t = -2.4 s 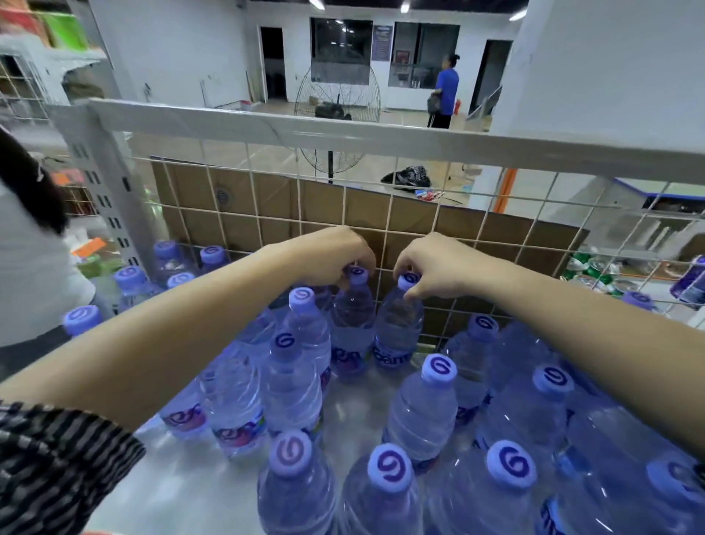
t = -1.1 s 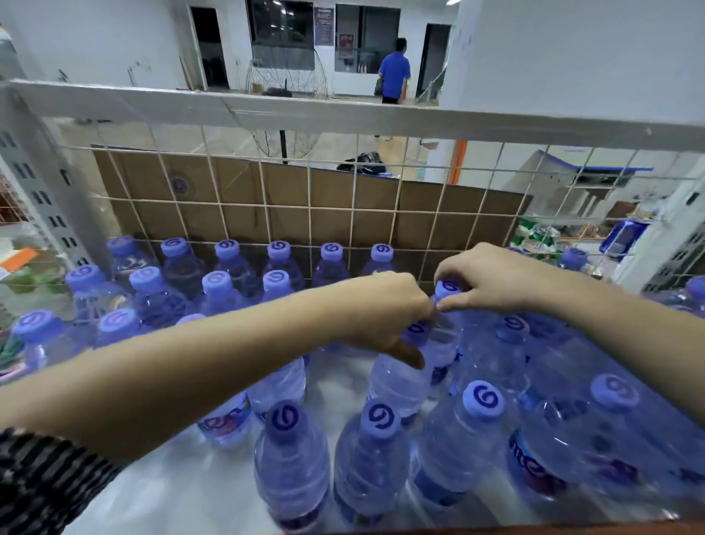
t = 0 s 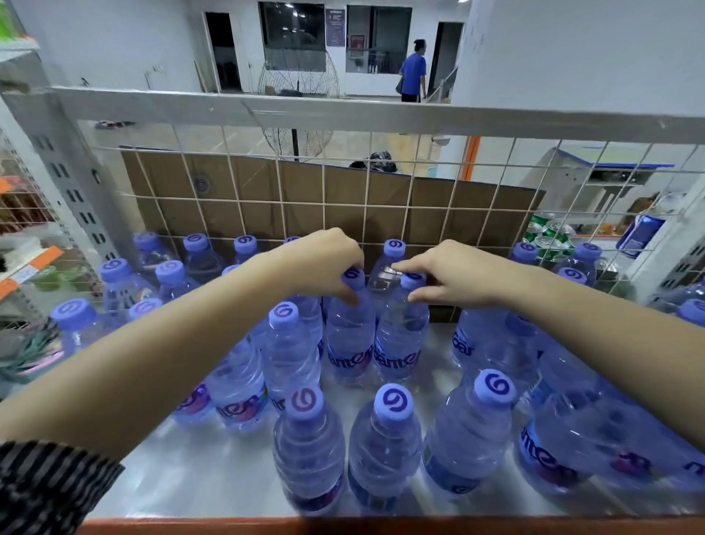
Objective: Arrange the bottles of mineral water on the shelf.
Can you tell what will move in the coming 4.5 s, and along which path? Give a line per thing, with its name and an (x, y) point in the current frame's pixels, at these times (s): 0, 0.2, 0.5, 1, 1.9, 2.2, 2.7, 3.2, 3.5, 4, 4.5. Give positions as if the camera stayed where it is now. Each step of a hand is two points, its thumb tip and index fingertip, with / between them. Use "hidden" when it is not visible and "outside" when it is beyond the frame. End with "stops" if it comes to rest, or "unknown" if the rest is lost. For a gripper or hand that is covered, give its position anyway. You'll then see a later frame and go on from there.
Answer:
purple-capped water bottle: (350, 331) (369, 295) stops
purple-capped water bottle: (401, 331) (412, 303) stops
purple-capped water bottle: (384, 450) (384, 450) (381, 451) (360, 394) (356, 376) (357, 381) (365, 391) (361, 399) (358, 401) (473, 398) (473, 398)
purple-capped water bottle: (467, 436) (467, 436) (464, 431) (420, 379) (407, 369) (406, 368) (406, 370) (402, 374) (406, 377) (423, 372) (423, 372)
purple-capped water bottle: hidden hidden (511, 288) (511, 288) (511, 288) (511, 288) (511, 288) (511, 288) (511, 288) (511, 288) (529, 299)
left hand: (361, 299)/(349, 276) (387, 303)/(364, 284) (426, 456)/(411, 385) (388, 369)/(356, 332) (378, 353)/(353, 326) (357, 345)/(364, 310) (362, 336)/(371, 301) (369, 334)/(336, 315) (372, 329)/(330, 317) (396, 308)/(358, 296) (516, 277)/(500, 265)
right hand: (402, 291)/(389, 262) (422, 308)/(411, 288) (474, 432)/(471, 385) (420, 348)/(438, 326) (404, 338)/(409, 313) (405, 338)/(408, 307) (401, 331)/(418, 307) (390, 320)/(428, 316) (391, 334)/(420, 317) (418, 321)/(436, 316) (537, 254)/(523, 234)

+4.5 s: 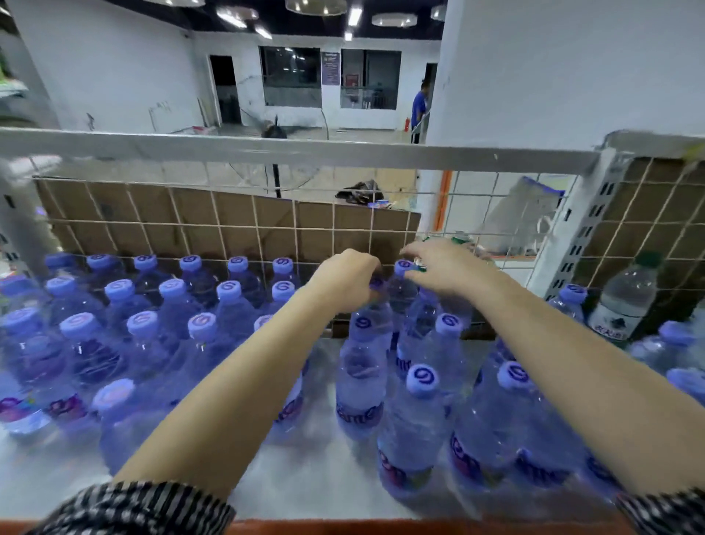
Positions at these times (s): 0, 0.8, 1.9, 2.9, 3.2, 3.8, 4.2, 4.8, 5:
purple-capped water bottle: (374, 309) (328, 297) stops
purple-capped water bottle: (401, 291) (378, 301) (366, 280) stops
purple-capped water bottle: (361, 381) (361, 381) (361, 381) (331, 338) (332, 340) (338, 303) stops
purple-capped water bottle: (416, 329) (416, 329) (416, 329) (376, 339) (378, 340) (381, 301) stops
purple-capped water bottle: (412, 432) (412, 432) (412, 432) (412, 432) (412, 432) (409, 437) (329, 389) stops
purple-capped water bottle: (443, 351) (443, 351) (443, 351) (443, 351) (443, 351) (443, 367) (382, 385) stops
left hand: (381, 290)/(372, 280) (336, 280)/(315, 270) (366, 277)/(349, 275) (343, 308)/(329, 290) (342, 308)/(326, 290) (430, 405)/(401, 372) (343, 350)/(304, 331) (345, 346)/(316, 327) (344, 347)/(312, 327)
right hand: (406, 270)/(400, 252) (371, 278)/(380, 269) (390, 296)/(404, 283) (377, 309)/(379, 291) (381, 308)/(387, 289) (424, 336)/(459, 328) (379, 346)/(376, 328) (362, 348)/(392, 332) (364, 350)/(399, 328)

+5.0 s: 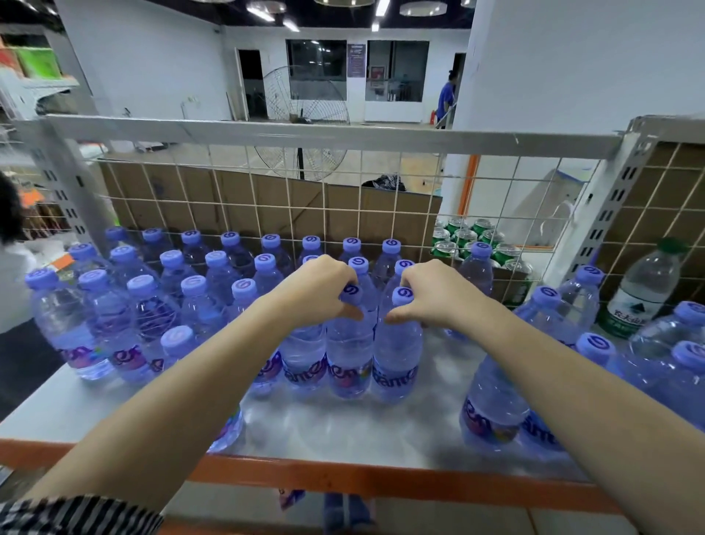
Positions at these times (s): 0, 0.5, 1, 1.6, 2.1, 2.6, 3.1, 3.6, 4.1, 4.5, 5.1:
purple-capped water bottle: (349, 347) (348, 349) (367, 364) stops
purple-capped water bottle: (493, 403) (493, 403) (496, 395) (459, 362) (443, 344) (440, 343) (446, 357) (446, 355) (400, 344) stops
purple-capped water bottle: (541, 308) (541, 308) (542, 331) (527, 335) (512, 335) (503, 344) (502, 356) (501, 357) (447, 350) stops
purple-capped water bottle: (476, 270) (476, 270) (476, 270) (476, 270) (476, 270) (476, 270) (476, 270) (476, 270) (483, 285) (474, 286) (435, 279)
purple-capped water bottle: (579, 296) (579, 296) (579, 296) (579, 296) (579, 296) (579, 296) (579, 296) (579, 296) (570, 316) (547, 308) (466, 288)
left hand: (367, 313)/(338, 295) (367, 312)/(340, 291) (543, 366)/(522, 326) (500, 332)/(475, 312) (473, 312)/(458, 296) (469, 311)/(462, 294) (480, 325)/(444, 304) (480, 325)/(452, 302) (498, 258)/(496, 238) (484, 262)/(465, 249) (440, 263)/(423, 247)
right hand: (384, 317)/(418, 296) (380, 314)/(418, 304) (536, 307)/(528, 285) (516, 302)/(546, 285) (514, 304)/(519, 291) (503, 315)/(496, 301) (506, 321)/(495, 306) (513, 323)/(493, 312) (581, 291)/(567, 275) (550, 280)/(548, 268) (470, 264)/(462, 251)

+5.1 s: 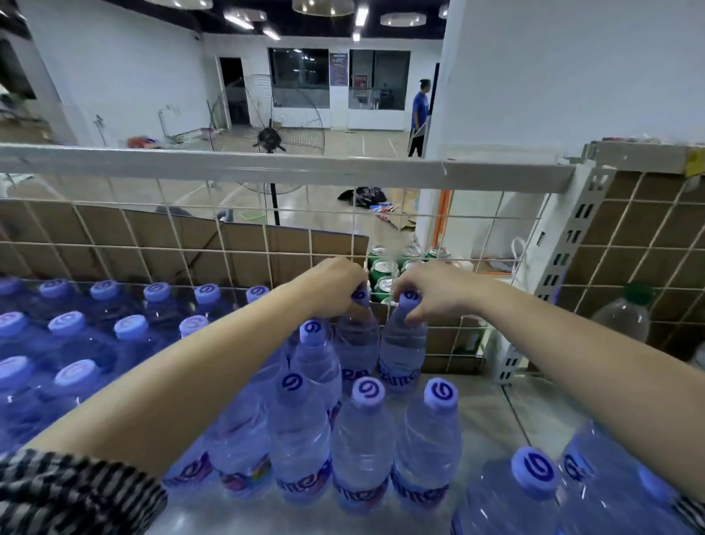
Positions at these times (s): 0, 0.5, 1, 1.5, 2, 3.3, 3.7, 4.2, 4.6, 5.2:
purple-capped water bottle: (362, 445) (362, 445) (362, 445) (362, 445) (362, 445) (362, 445) (362, 445) (368, 457) (378, 457) (489, 499)
purple-capped water bottle: (357, 340) (353, 342) (380, 327) stops
purple-capped water bottle: (402, 344) (402, 344) (411, 332) stops
purple-capped water bottle: (608, 530) (608, 530) (608, 530) (614, 534) (558, 411) (365, 353) (367, 355) (376, 347) stops
purple-capped water bottle: (630, 428) (630, 428) (630, 428) (650, 441) (595, 394) (421, 361) (422, 358) (426, 343) stops
purple-capped water bottle: (426, 443) (426, 443) (426, 443) (426, 443) (426, 443) (426, 443) (426, 443) (430, 453) (443, 460) (568, 491)
purple-capped water bottle: (509, 496) (509, 496) (509, 496) (509, 496) (509, 496) (509, 496) (509, 496) (509, 496) (509, 496) (507, 525)
purple-capped water bottle: outside outside outside outside outside outside outside outside outside (702, 522)
left hand: (370, 315)/(349, 295) (376, 315)/(345, 295) (413, 284)/(390, 267) outside/(641, 463) (584, 361)/(519, 336) (383, 349)/(358, 331) (387, 350)/(352, 329) (386, 431)/(386, 379) (394, 418)/(380, 368) (615, 487)/(558, 450)
right hand: (403, 317)/(396, 299) (400, 311)/(427, 297) (489, 314)/(483, 296) (651, 425)/(624, 383) (590, 369)/(595, 346) (419, 348)/(420, 332) (414, 348)/(424, 328) (420, 417)/(442, 387) (421, 409)/(421, 368) outside/(677, 429)

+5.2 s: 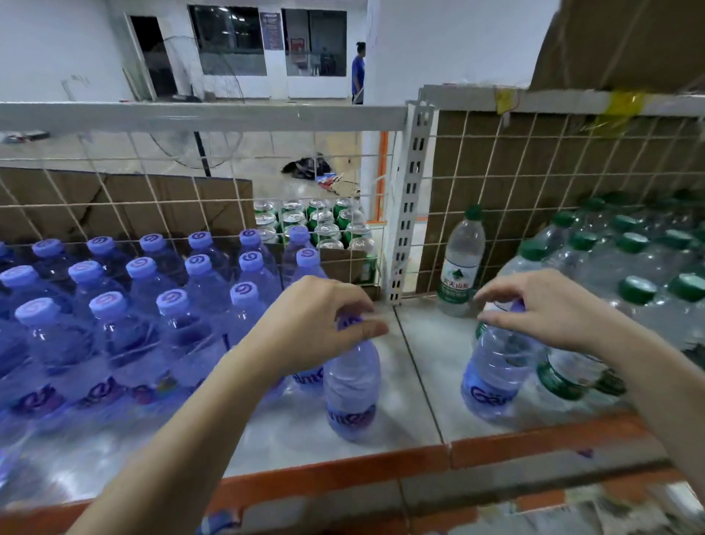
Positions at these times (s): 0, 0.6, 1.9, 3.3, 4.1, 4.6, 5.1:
purple-capped water bottle: (308, 375) (308, 375) (308, 375) (315, 344) hidden hidden hidden
purple-capped water bottle: (351, 381) (350, 384) (341, 275) (337, 246) stops
purple-capped water bottle: (498, 364) (469, 356) (418, 336) (354, 302) hidden hidden hidden
left hand: (389, 322)/(372, 315) (376, 344)/(342, 341) (356, 245)/(329, 231) (321, 263)/(316, 244) outside outside outside/(3, 453)
right hand: (475, 317)/(469, 297) (465, 320)/(467, 304) (408, 304)/(419, 297) (340, 273)/(361, 263) outside outside outside

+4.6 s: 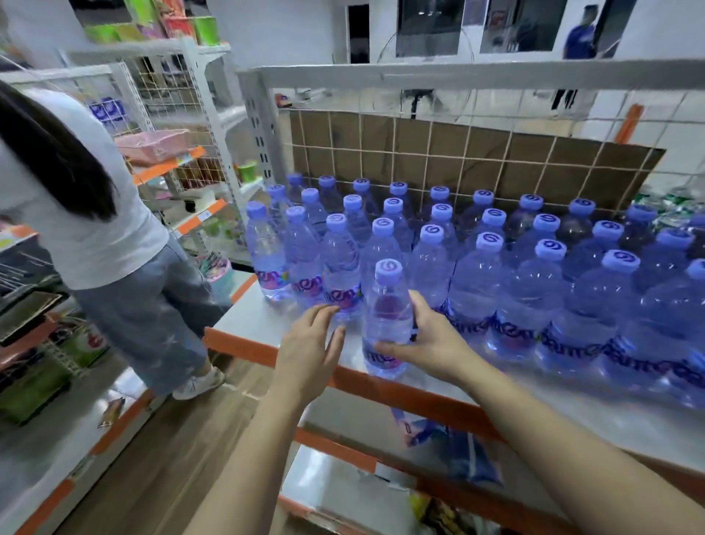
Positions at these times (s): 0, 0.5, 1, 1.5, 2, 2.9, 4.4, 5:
purple-capped water bottle: (387, 320) (489, 306) outside outside outside outside outside outside
left hand: (344, 324)/(336, 312) (417, 360)/(414, 344) (655, 429)/(620, 408) (700, 427)/(675, 416) outside/(670, 411) outside/(676, 415) outside outside
right hand: (373, 349)/(387, 300) (468, 328)/(490, 293) outside outside outside outside outside outside

